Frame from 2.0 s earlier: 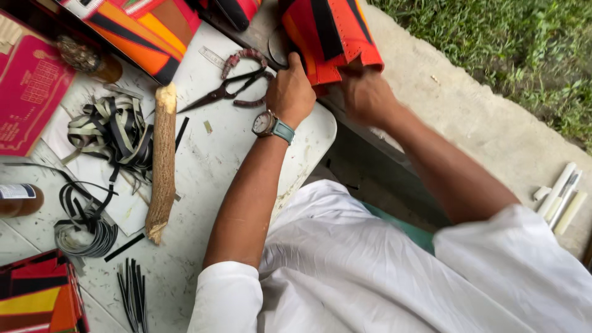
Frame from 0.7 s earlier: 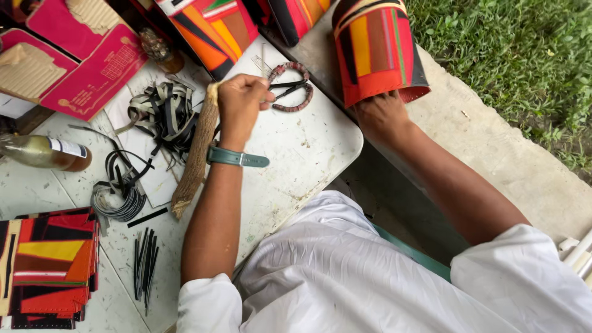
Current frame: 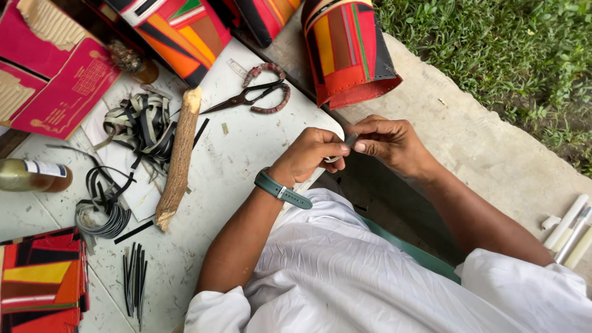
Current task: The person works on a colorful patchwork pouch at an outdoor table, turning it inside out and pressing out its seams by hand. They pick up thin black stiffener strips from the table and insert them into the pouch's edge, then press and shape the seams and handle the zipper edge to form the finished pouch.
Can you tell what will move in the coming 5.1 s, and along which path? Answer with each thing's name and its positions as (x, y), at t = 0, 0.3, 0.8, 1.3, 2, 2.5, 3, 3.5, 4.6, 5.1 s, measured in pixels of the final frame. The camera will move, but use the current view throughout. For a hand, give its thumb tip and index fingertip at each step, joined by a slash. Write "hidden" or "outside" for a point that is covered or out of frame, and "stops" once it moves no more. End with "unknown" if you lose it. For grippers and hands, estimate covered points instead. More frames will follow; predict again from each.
colorful patchwork pouch: (346, 48) (346, 48) (370, 42) (378, 53) (376, 64) (376, 70) (390, 62) (381, 56) (369, 55) (375, 56)
thin black stiffener strip: (346, 146) (352, 155) (376, 93) hidden hidden hidden hidden hidden hidden hidden
left hand: (344, 148)/(343, 154) (364, 147)/(361, 156) (333, 77)/(328, 72) (337, 100)/(337, 83) (336, 103)/(332, 92) (335, 104)/(333, 91) (346, 88)/(343, 73) (335, 81)/(333, 77) (332, 80)/(337, 80) (338, 77)/(341, 79)
right hand: (358, 146)/(350, 130) (373, 148)/(370, 142) (356, 126)/(358, 115) (351, 108)/(352, 103) (369, 83)/(364, 75) (367, 85)/(364, 77) (355, 101)/(355, 90) (352, 110)/(350, 83) (346, 91)/(341, 83) (348, 62)/(347, 54)

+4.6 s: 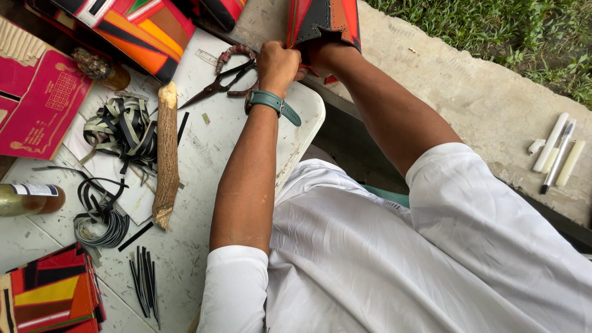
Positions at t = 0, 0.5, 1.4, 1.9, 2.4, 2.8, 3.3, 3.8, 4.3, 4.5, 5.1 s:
colorful patchwork pouch: (324, 23) (330, 23) (330, 22) (325, 18) (332, 24) (336, 27) (339, 29) (331, 23) (328, 18) (328, 17) (342, 23)
left hand: (294, 55)/(299, 54) (298, 51)/(302, 53) (302, 55)/(305, 56) (296, 54)/(298, 55) (299, 54)/(302, 54) (300, 55)/(304, 55) (303, 53)/(304, 54) (299, 48)/(302, 50) (297, 50)/(300, 54) (298, 51)/(300, 52) (344, 193)/(362, 172)
right hand: (311, 65)/(305, 59) (306, 35)/(304, 28) (311, 19)/(314, 14) (310, 52)/(316, 47) (318, 32)/(324, 25) (321, 30)/(325, 22) (324, 32)/(325, 24) (316, 59)/(312, 50) (314, 64)/(305, 54) (310, 64)/(301, 55) (316, 33)/(311, 13)

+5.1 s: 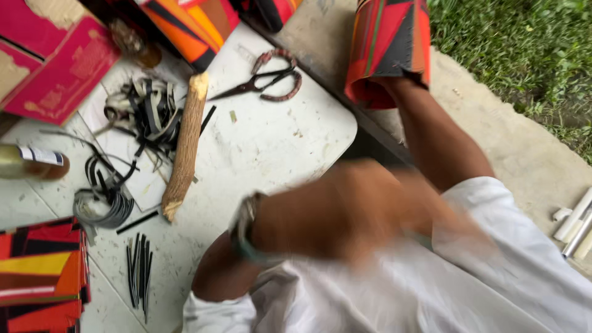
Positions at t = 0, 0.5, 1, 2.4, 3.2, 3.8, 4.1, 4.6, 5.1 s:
colorful patchwork pouch: (390, 44) (397, 37) (390, 34) (387, 44) (359, 34) (259, 75) (247, 142) (247, 167) (276, 146)
left hand: (381, 231)/(405, 214) (414, 261)/(458, 237) (373, 79)/(380, 35) (362, 88)/(369, 52) (316, 67)/(311, 24) (228, 109)/(214, 70) (216, 127)/(209, 88) (194, 166)/(213, 143) (247, 183)/(224, 122)
right hand: (361, 48)/(361, 27) (368, 42)/(370, 16) (368, 49)/(374, 21) (365, 74)/(372, 57) (351, 159)/(352, 139) (404, 163)/(429, 84) (305, 137)/(275, 70) (288, 158)/(257, 104) (311, 96)/(281, 87)

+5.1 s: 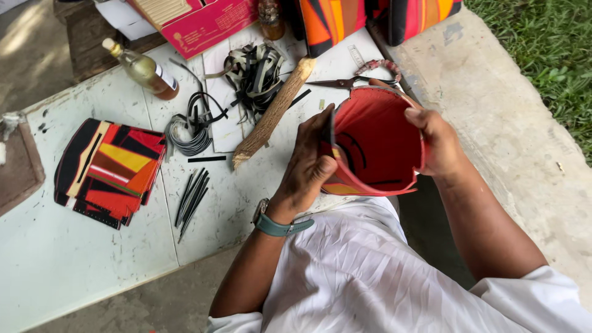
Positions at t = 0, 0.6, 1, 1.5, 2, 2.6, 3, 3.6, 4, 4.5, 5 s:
colorful patchwork pouch: (374, 141) (357, 134) (325, 143) (332, 125) (329, 138) stops
bunch of short black strips: (191, 199) (191, 199) (191, 199) (196, 189) (197, 187) (194, 182) (203, 166) (182, 178) (192, 179) (195, 188) (211, 187)
thin black stiffener strip: hidden hidden hidden hidden hidden hidden hidden (300, 195) (429, 141) (409, 145) (414, 170)
left hand: (328, 164)/(325, 109) (355, 166)/(314, 108) (342, 111)/(314, 91) (198, 189)/(170, 182) (196, 188)/(181, 185) (187, 179)/(193, 171) (203, 166)/(202, 161) (189, 188)/(181, 184) (216, 176)/(182, 156) (193, 176)/(192, 176) (344, 158)/(329, 93)
right hand: (410, 116)/(383, 99) (399, 88)/(364, 72) (379, 131)/(373, 128) (396, 95)/(389, 97) (399, 110)/(410, 94) (233, 178)/(229, 168) (214, 180)/(210, 161) (313, 175)/(318, 166) (431, 126)/(434, 105) (411, 134)/(411, 122) (404, 146)/(401, 139)

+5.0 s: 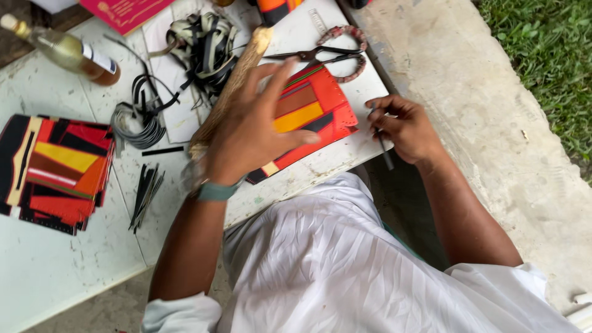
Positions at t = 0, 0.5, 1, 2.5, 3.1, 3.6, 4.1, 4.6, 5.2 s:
colorful patchwork pouch: (294, 118) (281, 135) (285, 109) (293, 150) (287, 120) (288, 123) stops
thin black stiffener strip: (383, 143) (360, 168) (377, 152) (356, 133) (367, 114) (350, 135) (344, 148) stops
left hand: (305, 140)/(282, 67) (317, 157)/(304, 92) (302, 113)/(279, 60) (350, 123)/(338, 121) (313, 125)/(310, 78) (321, 168)/(320, 122) (320, 173)/(322, 127) stops
right hand: (372, 119)/(369, 111) (356, 142)/(352, 140) (374, 131)/(369, 122) (364, 140)/(362, 132) (369, 112)/(371, 108) (355, 137)/(360, 123) (352, 141)/(362, 129) stops

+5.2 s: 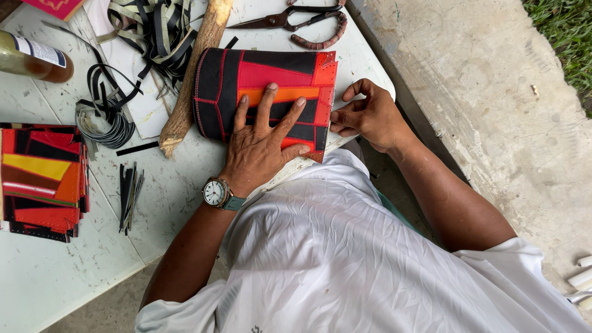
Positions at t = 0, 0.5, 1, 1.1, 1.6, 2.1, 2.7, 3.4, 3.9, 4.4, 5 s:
thin black stiffener strip: (330, 120) (331, 121) (330, 122) (330, 122) (331, 121) (332, 122) (330, 135) stops
right hand: (338, 112)/(347, 98) (338, 112)/(347, 97) (338, 111)/(345, 97) (339, 111)/(346, 97) (340, 112)/(349, 99) (341, 112)/(350, 100) (335, 137)/(340, 119) (336, 133)/(343, 121) (338, 139)/(341, 121) (338, 134)/(345, 122) (337, 133)/(347, 124)

